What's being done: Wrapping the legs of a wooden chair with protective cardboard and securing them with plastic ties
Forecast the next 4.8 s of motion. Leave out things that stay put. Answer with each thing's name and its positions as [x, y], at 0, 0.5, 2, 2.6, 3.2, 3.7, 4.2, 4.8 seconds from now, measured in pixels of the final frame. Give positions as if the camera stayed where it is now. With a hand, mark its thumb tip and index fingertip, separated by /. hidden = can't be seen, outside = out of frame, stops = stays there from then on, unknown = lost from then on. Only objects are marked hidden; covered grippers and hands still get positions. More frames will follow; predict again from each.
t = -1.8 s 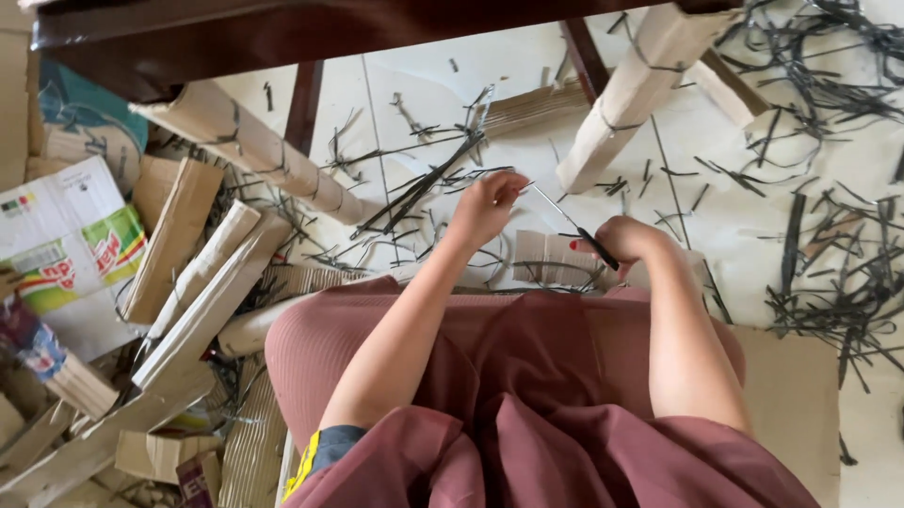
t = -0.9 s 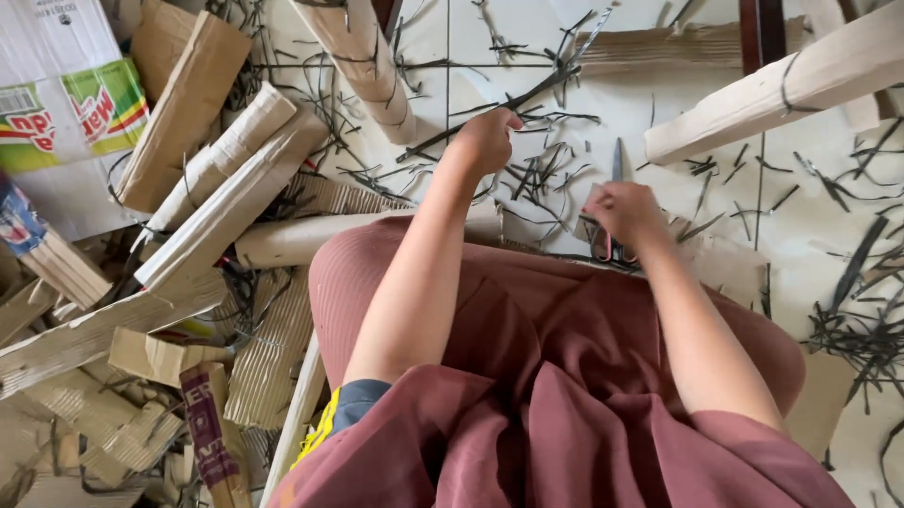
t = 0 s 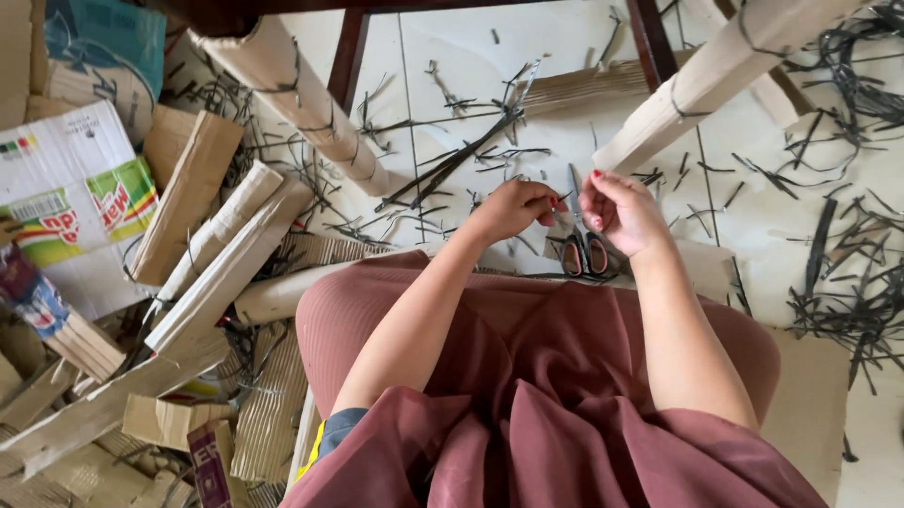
thin black plastic tie: [568, 195] [610, 156] [679, 124] [687, 134] [672, 158] [674, 163] [659, 157] [648, 155]
left hand: [549, 202]/[561, 206] [619, 145]/[619, 141] [633, 114]/[635, 67] [595, 131]/[602, 140] [668, 151]/[684, 150] [660, 159]/[675, 157] [663, 147]/[663, 140] [639, 156]/[644, 151]
right hand: [594, 174]/[585, 185] [608, 175]/[611, 162] [702, 124]/[698, 124] [696, 147]/[694, 142] [668, 170]/[670, 165] [667, 168]/[694, 157] [666, 158]/[661, 162] [657, 166]/[651, 159]

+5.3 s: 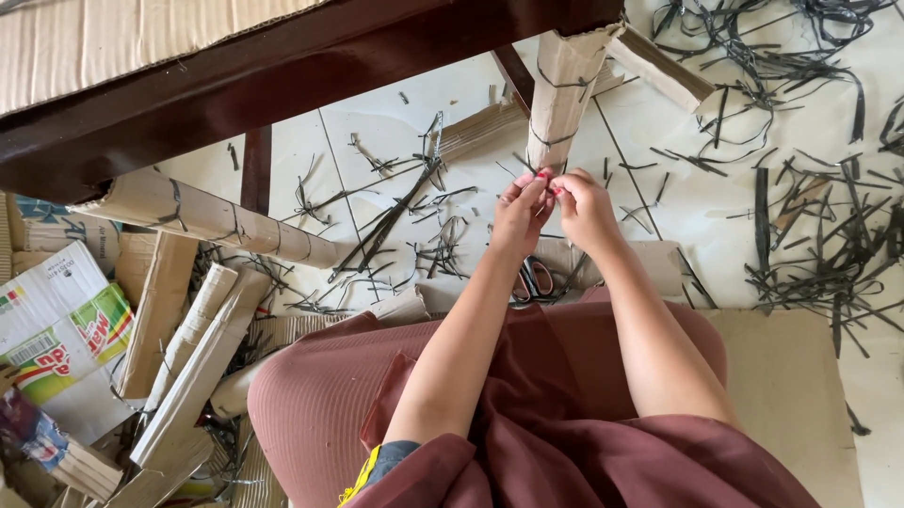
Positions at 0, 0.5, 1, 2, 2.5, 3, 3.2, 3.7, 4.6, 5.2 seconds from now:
thin black plastic tie: [547, 178] [535, 189] [539, 174] [539, 173] [529, 170] [539, 168] [541, 170] [543, 171] [541, 164] [535, 170]
left hand: [546, 177]/[536, 177] [515, 188]/[521, 185] [488, 179]/[499, 179] [517, 166]/[525, 162] [500, 175]/[509, 174] [534, 174]/[524, 164] [535, 170]/[530, 167] [535, 170]/[528, 171] [542, 181]/[540, 178] [535, 170]/[529, 169]
right hand: [558, 188]/[551, 185] [546, 184]/[549, 185] [584, 159]/[591, 166] [549, 185]/[557, 198] [551, 170]/[562, 180] [550, 172]/[557, 178] [555, 173]/[560, 179] [552, 175]/[554, 180] [542, 166]/[547, 174] [536, 169]/[532, 176]

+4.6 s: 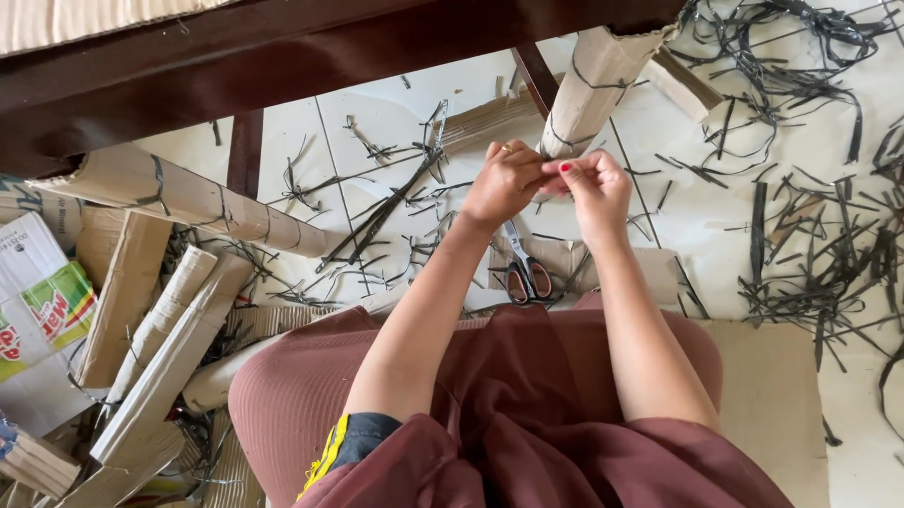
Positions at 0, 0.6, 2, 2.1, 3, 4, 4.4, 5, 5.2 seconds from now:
scissors with black and red handles: [521, 260] [521, 260] [521, 260] [521, 260] [521, 260] [589, 245] [569, 230] [560, 233] [544, 258]
thin black plastic tie: [554, 161] [546, 166] [545, 171] [547, 170] [547, 187] [535, 183] [535, 181] [548, 166] [548, 166]
left hand: [552, 178]/[550, 175] [546, 166]/[540, 164] [530, 170]/[515, 172] [521, 166]/[510, 173] [548, 199]/[545, 191] [526, 183]/[532, 184] [522, 188]/[528, 191] [509, 198]/[516, 200] [490, 201]/[501, 198]
right hand: [557, 163]/[561, 172] [548, 166]/[544, 173] [560, 176]/[563, 176] [567, 175]/[570, 175] [536, 213]/[538, 210] [595, 266]/[601, 249] [575, 252]/[597, 256] [572, 243]/[587, 262] [538, 262]/[558, 281]

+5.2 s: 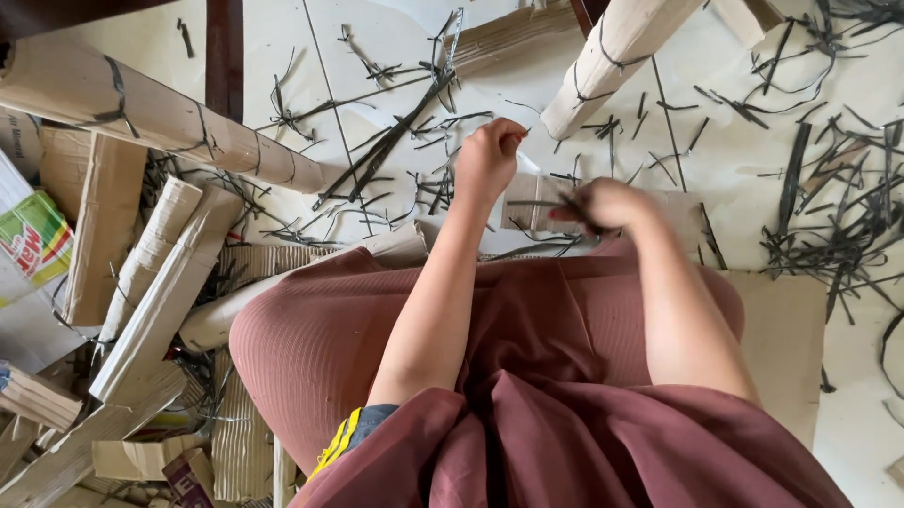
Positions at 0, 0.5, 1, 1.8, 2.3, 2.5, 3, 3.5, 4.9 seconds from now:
scissors with black and red handles: [576, 207] [532, 183] stops
thin black plastic tie: hidden hidden [580, 215] [596, 206] [625, 170] [631, 157] [603, 171] [605, 180] [603, 172]
left hand: [512, 140]/[524, 135] [548, 203]/[567, 200] [547, 226]/[553, 222] [569, 235]/[564, 226] [591, 219]/[595, 223] [582, 188]/[594, 195] [586, 185]/[589, 179] [603, 173]/[604, 163] [600, 176]/[596, 168]
right hand: [559, 210]/[579, 231] [573, 215]/[559, 213] [585, 214]/[587, 221] [601, 195]/[618, 207] [642, 149]/[651, 154] [680, 128]/[686, 131] [601, 160]/[603, 156] [584, 217]/[592, 219] [606, 172]/[606, 169]

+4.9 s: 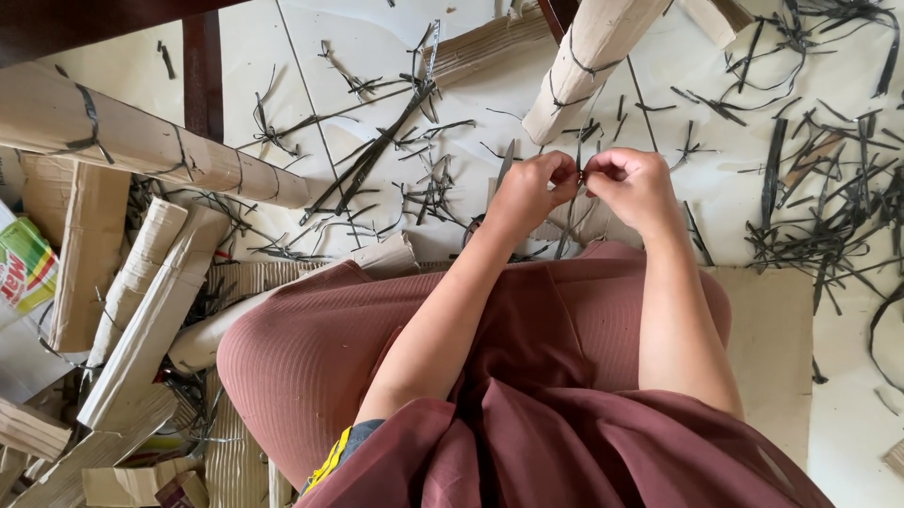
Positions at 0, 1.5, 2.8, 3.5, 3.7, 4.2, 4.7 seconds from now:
thin black plastic tie: [581, 176] [568, 189] [644, 77] [533, 94] [520, 131] [559, 155] [556, 159]
left hand: [578, 181]/[574, 173] [559, 174]/[559, 178] [504, 113]/[496, 103] [495, 114]/[510, 111] [474, 141]/[484, 148] [555, 153]/[552, 152] [549, 157]/[561, 157]
right hand: [584, 177]/[584, 174] [578, 201]/[570, 195] [659, 81]/[661, 76] [602, 113]/[593, 115] [590, 140]/[580, 138] [571, 172]/[569, 177] [555, 175]/[561, 160]

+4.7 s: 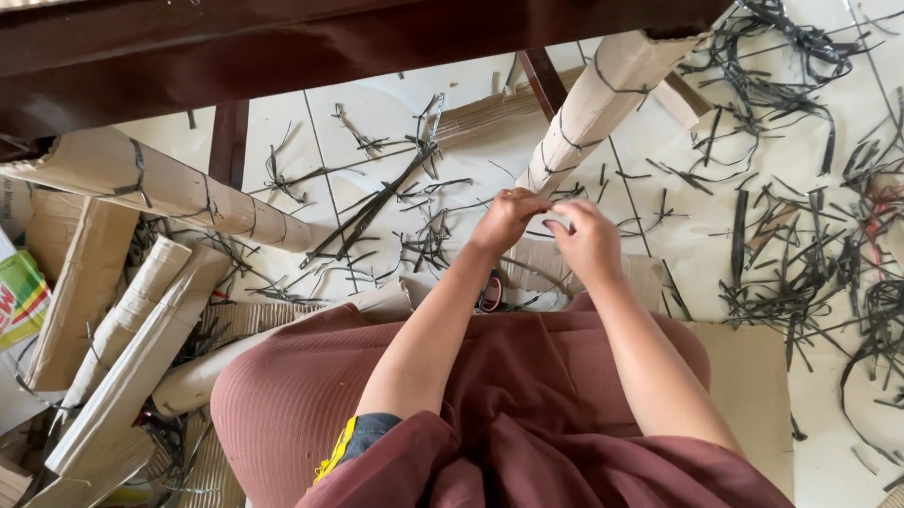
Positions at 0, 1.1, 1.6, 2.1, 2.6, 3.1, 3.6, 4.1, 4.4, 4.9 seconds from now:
thin black plastic tie: [549, 209] [531, 200] [534, 198] [540, 193] [533, 183] [534, 184] [531, 190] [540, 192] [547, 197] [558, 198]
left hand: [543, 207]/[553, 208] [518, 189]/[515, 183] [511, 202]/[521, 203] [513, 205]/[526, 204] [512, 180]/[521, 180] [509, 183]/[518, 184] [520, 190]/[524, 176] [539, 195]/[539, 187] [549, 193]/[550, 190] [553, 187]/[551, 187]
right hand: [548, 223]/[554, 210] [540, 213]/[537, 213] [554, 197]/[551, 196] [567, 189]/[567, 187] [558, 213]/[545, 196] [562, 215]/[545, 191] [559, 218]/[539, 193] [557, 219]/[538, 200] [548, 216]/[541, 207] [554, 222]/[554, 217]

